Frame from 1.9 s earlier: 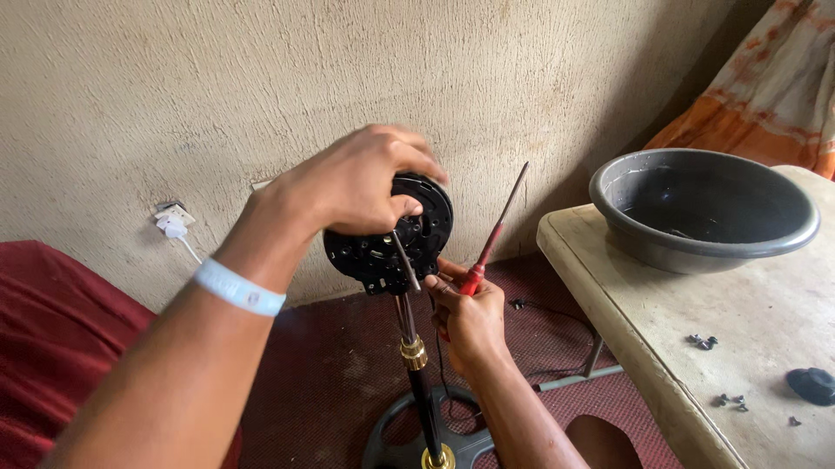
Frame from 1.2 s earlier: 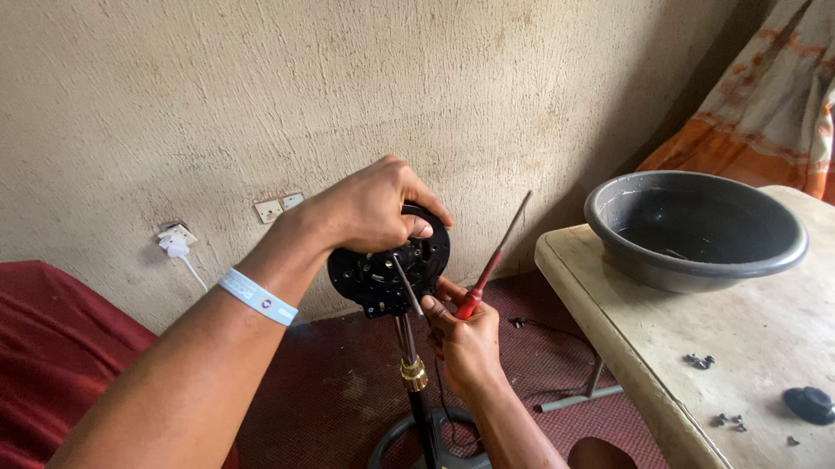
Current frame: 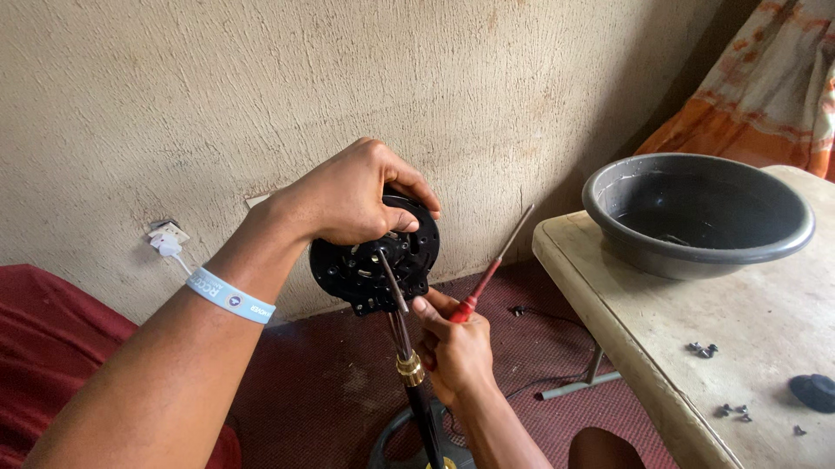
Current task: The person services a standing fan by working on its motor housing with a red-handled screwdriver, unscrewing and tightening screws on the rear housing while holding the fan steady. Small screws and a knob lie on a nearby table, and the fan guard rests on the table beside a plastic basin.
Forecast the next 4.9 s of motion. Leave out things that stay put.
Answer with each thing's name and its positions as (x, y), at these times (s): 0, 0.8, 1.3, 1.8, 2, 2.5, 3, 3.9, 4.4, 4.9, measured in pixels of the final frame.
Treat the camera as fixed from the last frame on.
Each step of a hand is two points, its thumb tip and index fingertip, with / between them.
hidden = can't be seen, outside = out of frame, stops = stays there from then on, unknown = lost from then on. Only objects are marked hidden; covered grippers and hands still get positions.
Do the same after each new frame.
red-handled screwdriver: (480, 287) (487, 288) (488, 288) (492, 288) (491, 285) (490, 275) (492, 274) (489, 251) (542, 229) outside
left hand: (414, 230)/(438, 210) (420, 232)/(440, 215) (415, 233)/(438, 214) (413, 231)/(442, 210) (412, 228)/(445, 205) (413, 227)/(426, 205) (415, 226)/(436, 206) (419, 223)/(439, 202) (493, 193)/(514, 158) (700, 282)/(725, 268)
right hand: (416, 302)/(414, 292) (419, 298)/(418, 285) (419, 299)/(422, 288) (425, 297)/(422, 285) (425, 294)/(425, 284) (419, 296)/(428, 279) (420, 294)/(430, 278) (434, 294)/(437, 278) (484, 268)/(483, 252) (745, 291)/(746, 276)

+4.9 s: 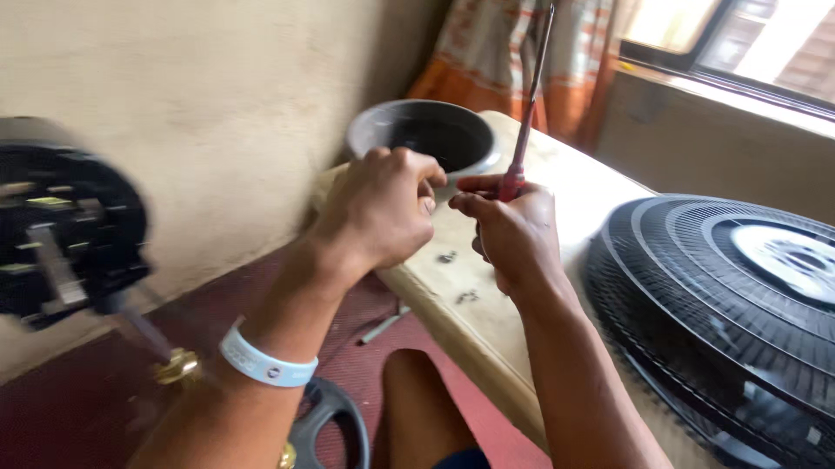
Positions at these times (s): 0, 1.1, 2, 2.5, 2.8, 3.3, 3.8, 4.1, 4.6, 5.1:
red-handled screwdriver: (519, 150) (547, 238) (333, 188) (309, 215) (257, 207) (237, 208) (249, 208) (244, 214) (172, 239) (179, 245)
standing fan with black motor housing: (52, 221) (52, 221) (52, 221) (52, 221) (52, 221) (23, 213) (12, 211) stops
left hand: (426, 197)/(442, 183) (489, 264)/(497, 267) (248, 241)/(258, 228) (218, 286)/(230, 247) (179, 328)/(162, 316) (105, 250)/outside (92, 265)/outside (84, 263)/outside (87, 266)/outside (89, 265)/outside
right hand: (458, 199)/(459, 188) (509, 268)/(505, 264) (279, 229)/(276, 240) (246, 259)/(243, 259) (212, 253)/(215, 261) (203, 261)/(201, 257) (193, 251)/(202, 253) (190, 253)/(197, 251) (207, 267)/(203, 254) (194, 263)/(206, 250)

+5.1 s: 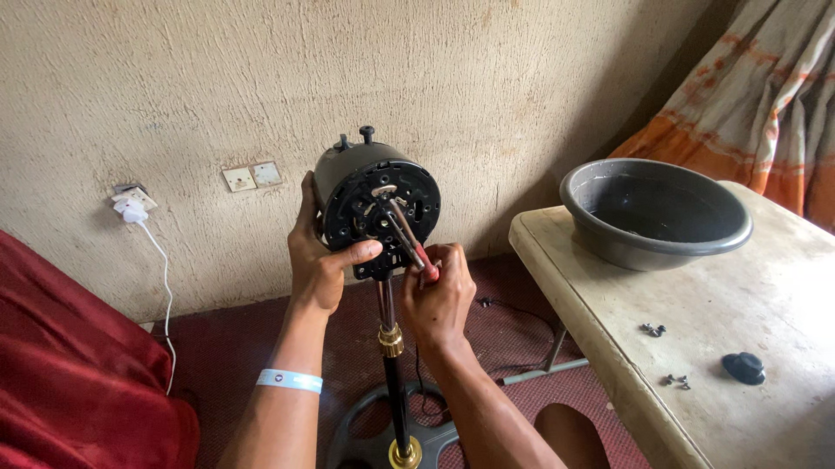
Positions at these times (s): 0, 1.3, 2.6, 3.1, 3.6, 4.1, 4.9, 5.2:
red-handled screwdriver: (415, 246) (462, 240) (482, 314) (483, 314) (485, 306) (488, 302) (480, 308) (480, 305)
right hand: (419, 263)/(432, 255) (444, 273)/(442, 275) (507, 363)/(505, 325) (505, 362)/(505, 325) (514, 341)/(513, 331) (514, 337)/(518, 328) (503, 334)/(520, 300) (506, 337)/(508, 351)

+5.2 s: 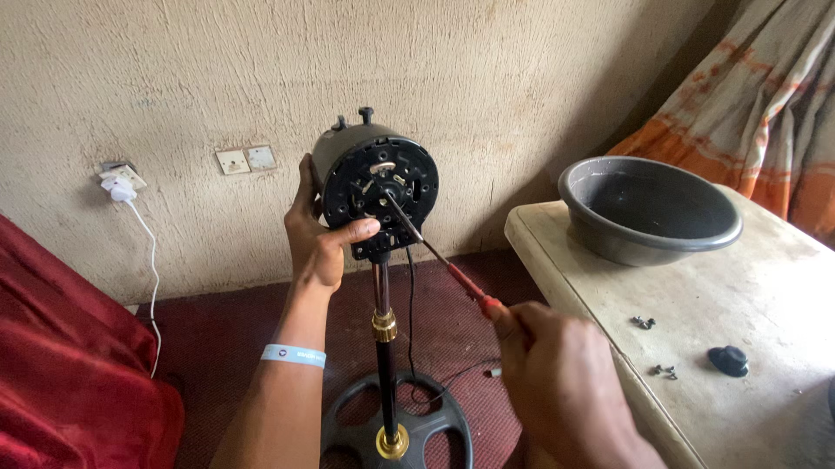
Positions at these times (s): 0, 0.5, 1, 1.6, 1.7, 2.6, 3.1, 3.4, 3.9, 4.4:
red-handled screwdriver: (476, 292) (484, 290) (489, 282) (494, 286) (492, 286) (480, 295) (485, 285) stops
right hand: (501, 323)/(502, 338) (509, 325)/(523, 330) (505, 315)/(513, 292) (523, 302)/(534, 324) (504, 310)/(527, 273) (487, 338)/(500, 303) (518, 311)/(515, 323) (509, 313)/(512, 296) (515, 308)/(513, 331) (505, 314)/(509, 300)

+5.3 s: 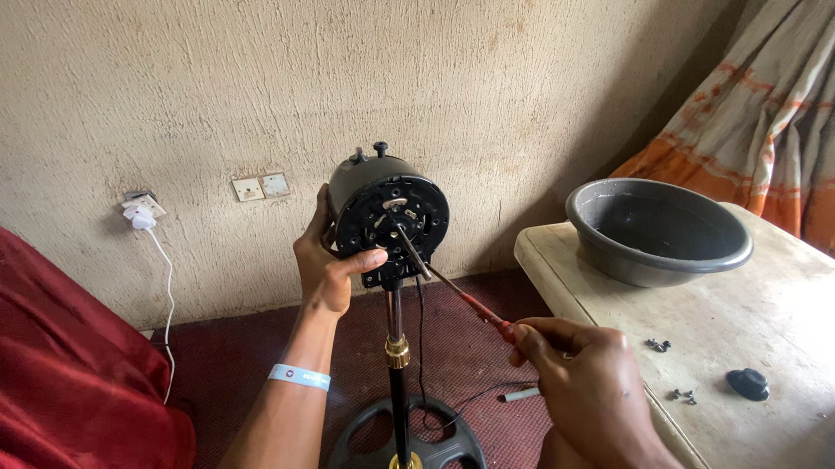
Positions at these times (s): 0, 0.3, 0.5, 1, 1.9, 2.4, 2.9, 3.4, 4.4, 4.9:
red-handled screwdriver: (492, 318) (498, 314) (482, 320) (485, 321) (488, 318) (488, 319) (520, 294) (537, 267) (750, 361) (731, 348)
left hand: (383, 255)/(342, 184) (384, 254)/(342, 186) (384, 253)/(343, 183) (380, 255)/(338, 184) (380, 252)/(344, 188) (380, 254)/(350, 183) (383, 249)/(317, 181) (404, 251)/(398, 200) (669, 384)/(684, 370) (623, 355)/(632, 347)
right hand: (515, 328)/(516, 331) (523, 342)/(507, 308) (500, 357)/(495, 327) (501, 335)/(507, 329) (502, 350)/(499, 330) (496, 335)/(506, 336) (545, 332)/(549, 316) (552, 309)/(549, 307) (720, 405)/(714, 413) (705, 394)/(696, 400)

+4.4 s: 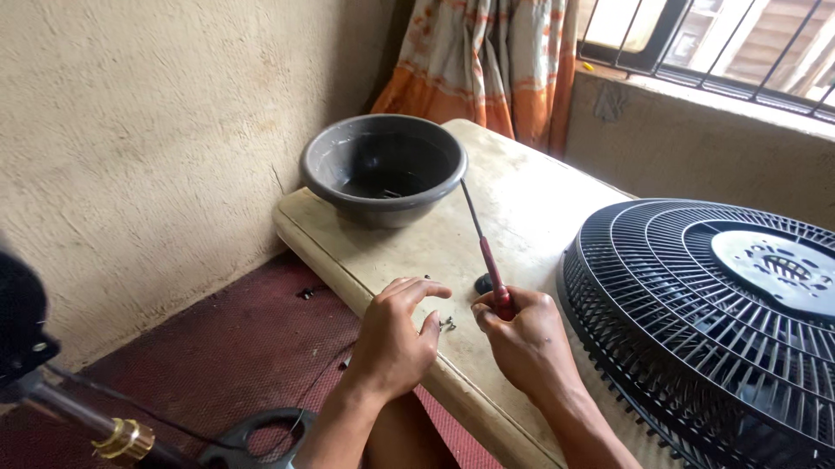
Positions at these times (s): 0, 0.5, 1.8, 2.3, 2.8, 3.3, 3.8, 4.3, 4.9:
red-handled screwdriver: (489, 261) (476, 254) (454, 284) (441, 258) (373, 231) (293, 197) (230, 173) (217, 203) (201, 246)
standing fan with black motor housing: (13, 319) (13, 319) (13, 319) (13, 319) (13, 319) (13, 319) (13, 319) outside (31, 270)
small dark screw: hidden hidden (446, 328) (428, 278) hidden hidden hidden hidden hidden
left hand: (437, 314)/(445, 295) (398, 303)/(404, 291) (435, 322)/(438, 319) (425, 285)/(418, 285) (319, 276)/(334, 268) (205, 347)/(177, 253) (88, 407)/(41, 260) outside outside
right hand: (479, 309)/(478, 315) (468, 303)/(466, 309) (461, 326)/(462, 321) (440, 301)/(438, 284) (352, 276)/(358, 265) (225, 252)/(225, 245) (127, 245)/(119, 243) (161, 261)/(167, 269) (154, 296)/(151, 303)

